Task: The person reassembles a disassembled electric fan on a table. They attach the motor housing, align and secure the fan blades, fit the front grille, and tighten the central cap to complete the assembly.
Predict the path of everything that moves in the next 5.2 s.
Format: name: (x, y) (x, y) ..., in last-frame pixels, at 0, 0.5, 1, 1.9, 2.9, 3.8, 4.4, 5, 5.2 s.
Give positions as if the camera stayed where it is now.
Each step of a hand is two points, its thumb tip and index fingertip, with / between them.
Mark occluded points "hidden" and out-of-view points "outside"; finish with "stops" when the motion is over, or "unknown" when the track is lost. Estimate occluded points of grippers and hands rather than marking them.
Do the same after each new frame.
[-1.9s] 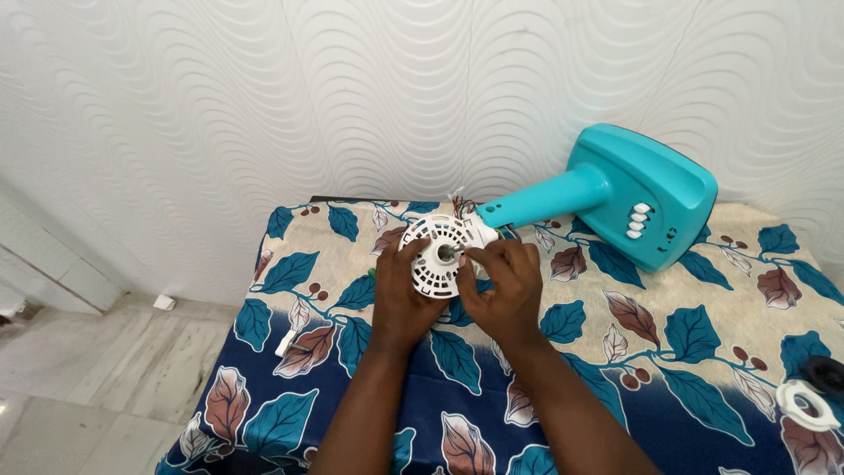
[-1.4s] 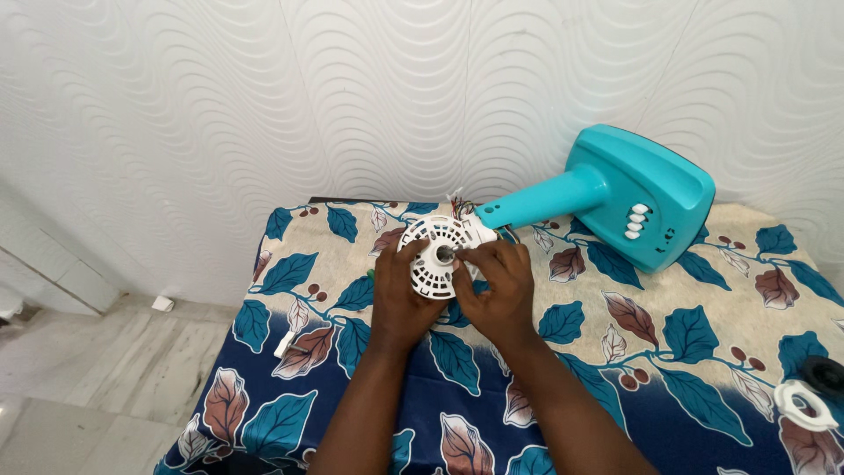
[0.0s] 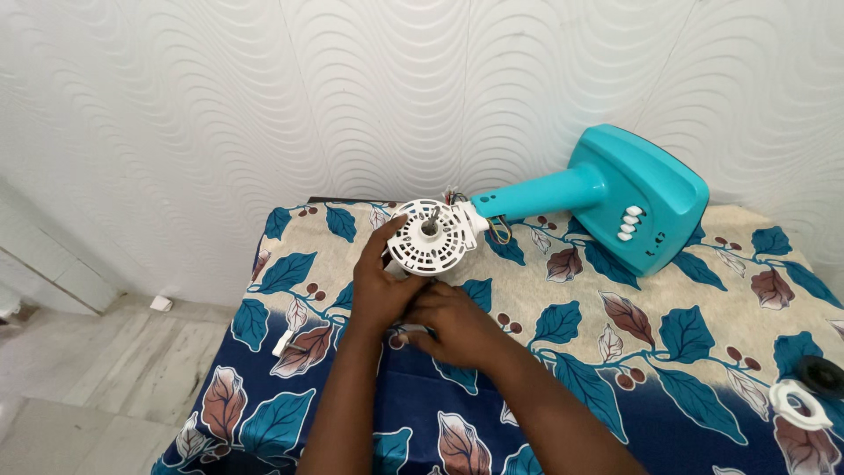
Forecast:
green-handled screwdriver: (411, 327) (425, 324) (434, 310) (490, 247) (480, 237) (505, 243) (491, 250) (485, 251) (484, 269)
right hand: (410, 344)/(396, 319) (406, 335)/(407, 321) (458, 311)/(449, 300) (475, 256)/(503, 231) (470, 244)/(479, 209) (488, 241)/(500, 237) (481, 255)/(484, 243) (471, 249)/(485, 249) (465, 251)/(494, 279)

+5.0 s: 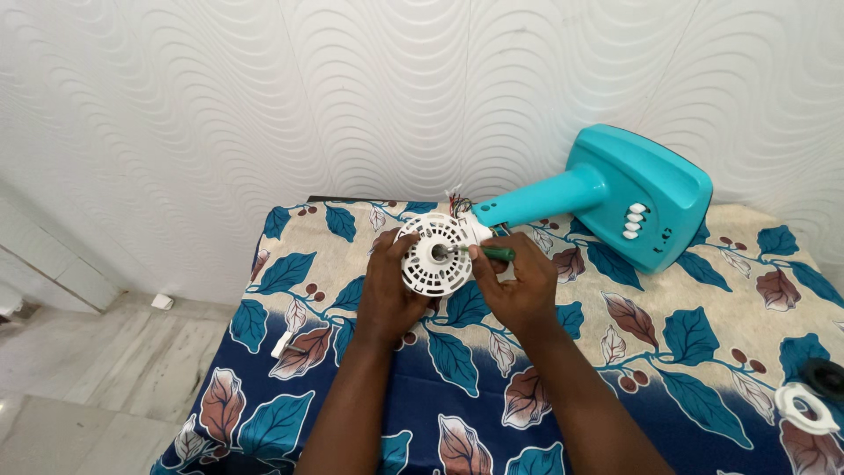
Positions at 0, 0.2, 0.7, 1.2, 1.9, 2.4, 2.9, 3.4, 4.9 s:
green-handled screwdriver: (487, 252) (486, 271) (504, 251) (492, 251) (493, 249) (493, 252) (488, 250) (499, 250) (499, 256)
right hand: (473, 251)/(487, 250) (467, 253)/(496, 280) (489, 255)/(494, 242) (481, 262)/(479, 244) (481, 256)/(484, 241) (484, 258)/(486, 245) (476, 256)/(479, 245) (479, 240)/(492, 254) (476, 248)/(499, 270)

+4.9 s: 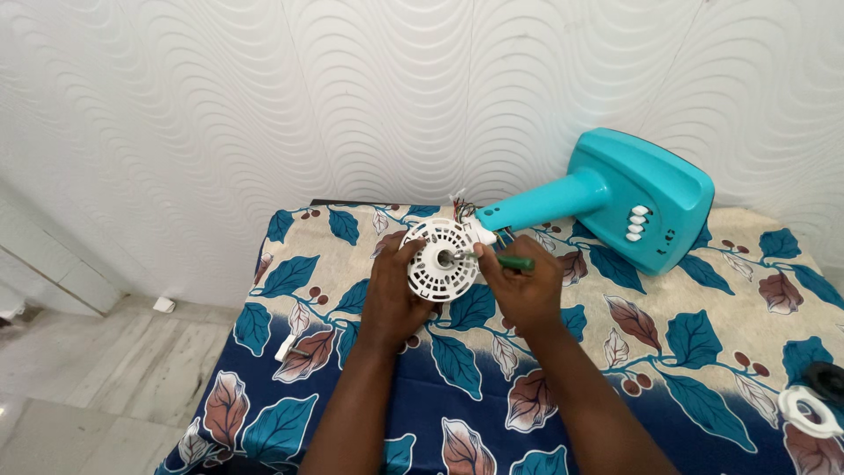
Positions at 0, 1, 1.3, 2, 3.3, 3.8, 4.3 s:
teal fan stand with motor: (546, 203) (550, 206) (551, 203) (528, 211) (368, 248) stops
green-handled screwdriver: (501, 260) (515, 259) (554, 286) (585, 320) (461, 305) stops
white wire fan grille: hidden hidden outside outside outside outside (712, 326)
left hand: (441, 290)/(420, 241) (444, 295)/(423, 242) (440, 294)/(419, 240) (415, 321)/(406, 253) (520, 362)/(538, 328) (736, 469)/(737, 357) outside/(717, 473)
right hand: (477, 251)/(501, 273) (490, 250)/(484, 246) (522, 286)/(520, 275) (581, 337)/(572, 295) (628, 293)/(623, 271) outside outside

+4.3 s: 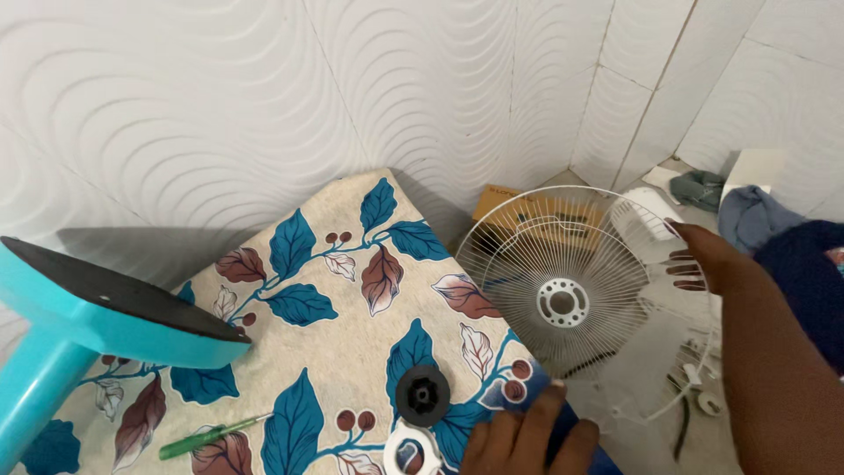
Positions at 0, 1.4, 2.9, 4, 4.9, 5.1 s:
white wire fan grille: (567, 301) (606, 201) (411, 286) (596, 319) stops
translucent fan blade: (626, 389) (587, 268) (396, 401) (620, 363) stops
white plastic motor housing: (646, 224) (646, 224) (646, 224) (641, 165) (424, 251) (404, 276)
left hand: (597, 454)/(587, 426) (468, 330)/(474, 297) (389, 453)/(375, 408) (348, 442)/(329, 398) (402, 347)/(404, 313) (405, 362)/(417, 339)
right hand: (671, 223)/(673, 239) (763, 213)/(731, 235) (621, 229)/(606, 238) (657, 178)/(689, 167) (512, 259)/(513, 240) (484, 267)/(481, 246)

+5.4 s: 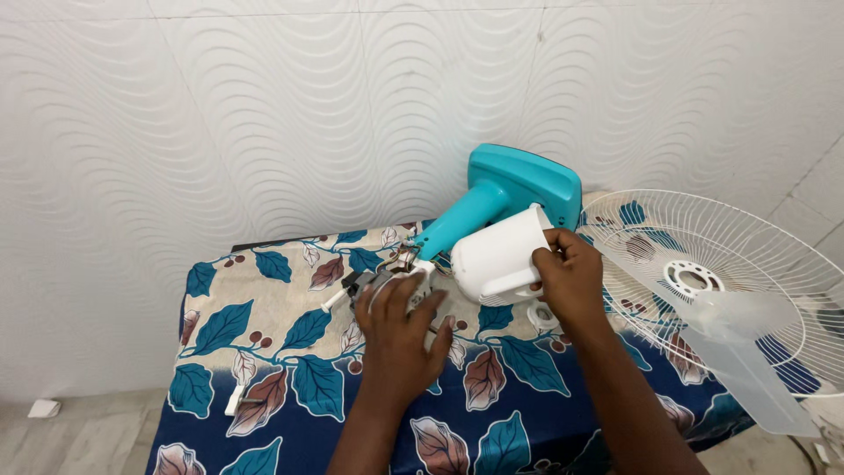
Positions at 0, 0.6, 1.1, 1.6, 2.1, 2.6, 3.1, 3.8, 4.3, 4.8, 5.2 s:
teal fan stand with motor: (462, 222) (470, 225) (471, 228) (474, 216) (478, 214) (479, 212) (480, 212) (481, 209) (482, 213) (516, 197) (477, 214)
white plastic motor housing: (504, 257) (510, 255) (509, 254) (503, 249) (496, 255) (496, 254) (495, 255) (481, 255) (469, 270) (470, 230) (393, 220)
left hand: (450, 325)/(439, 294) (441, 325)/(417, 275) (411, 306)/(398, 272) (406, 292)/(393, 264) (406, 297)/(394, 273) (407, 295)/(394, 274) (407, 295)/(394, 273) (407, 295)/(395, 274) (405, 294)/(391, 272) (395, 288)/(381, 276) (397, 296)/(330, 246)
right hand: (538, 252)/(530, 245) (536, 256)/(534, 235) (513, 275)/(506, 251) (498, 269)/(487, 249) (486, 279)/(477, 259) (487, 279)/(477, 259) (481, 284)/(474, 264) (459, 281)/(455, 264) (425, 304)/(419, 268) (449, 279)/(443, 263) (404, 282)/(405, 270)

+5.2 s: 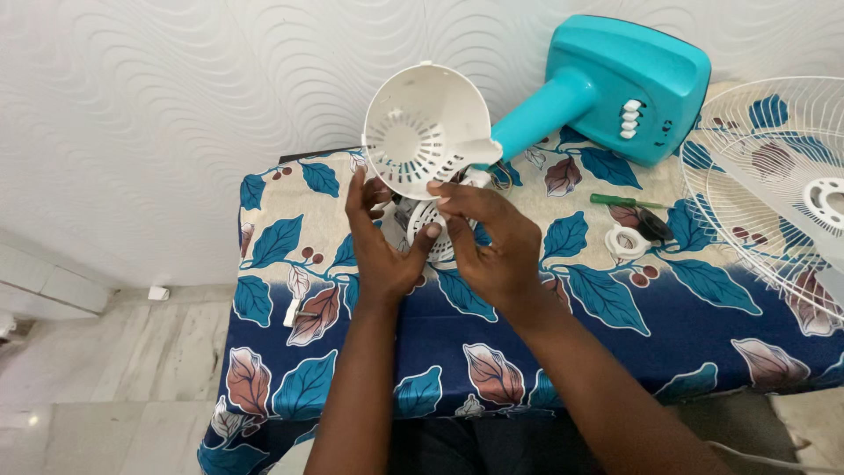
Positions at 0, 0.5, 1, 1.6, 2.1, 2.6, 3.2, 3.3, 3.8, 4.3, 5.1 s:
white plastic motor housing: (427, 132) (376, 163) (300, 186) (304, 195) (299, 194) (320, 201) (357, 196) (358, 195) (346, 186) (372, 193) (373, 186)
left hand: (439, 226)/(359, 172) (321, 213)/(305, 175) (247, 231)/(261, 198) (251, 215)/(253, 219) (244, 215)/(249, 213) (265, 199)/(271, 210) (304, 199)/(320, 175) (309, 200)/(314, 175) (283, 201)/(310, 181) (296, 193)/(336, 179) (317, 195)/(342, 178)
right hand: (445, 210)/(445, 195) (423, 206)/(433, 183) (490, 167)/(485, 178) (450, 170)/(441, 185) (462, 169)/(449, 180) (467, 172)/(460, 174) (476, 167)/(464, 169) (478, 168)/(466, 169) (481, 168)/(470, 169) stops

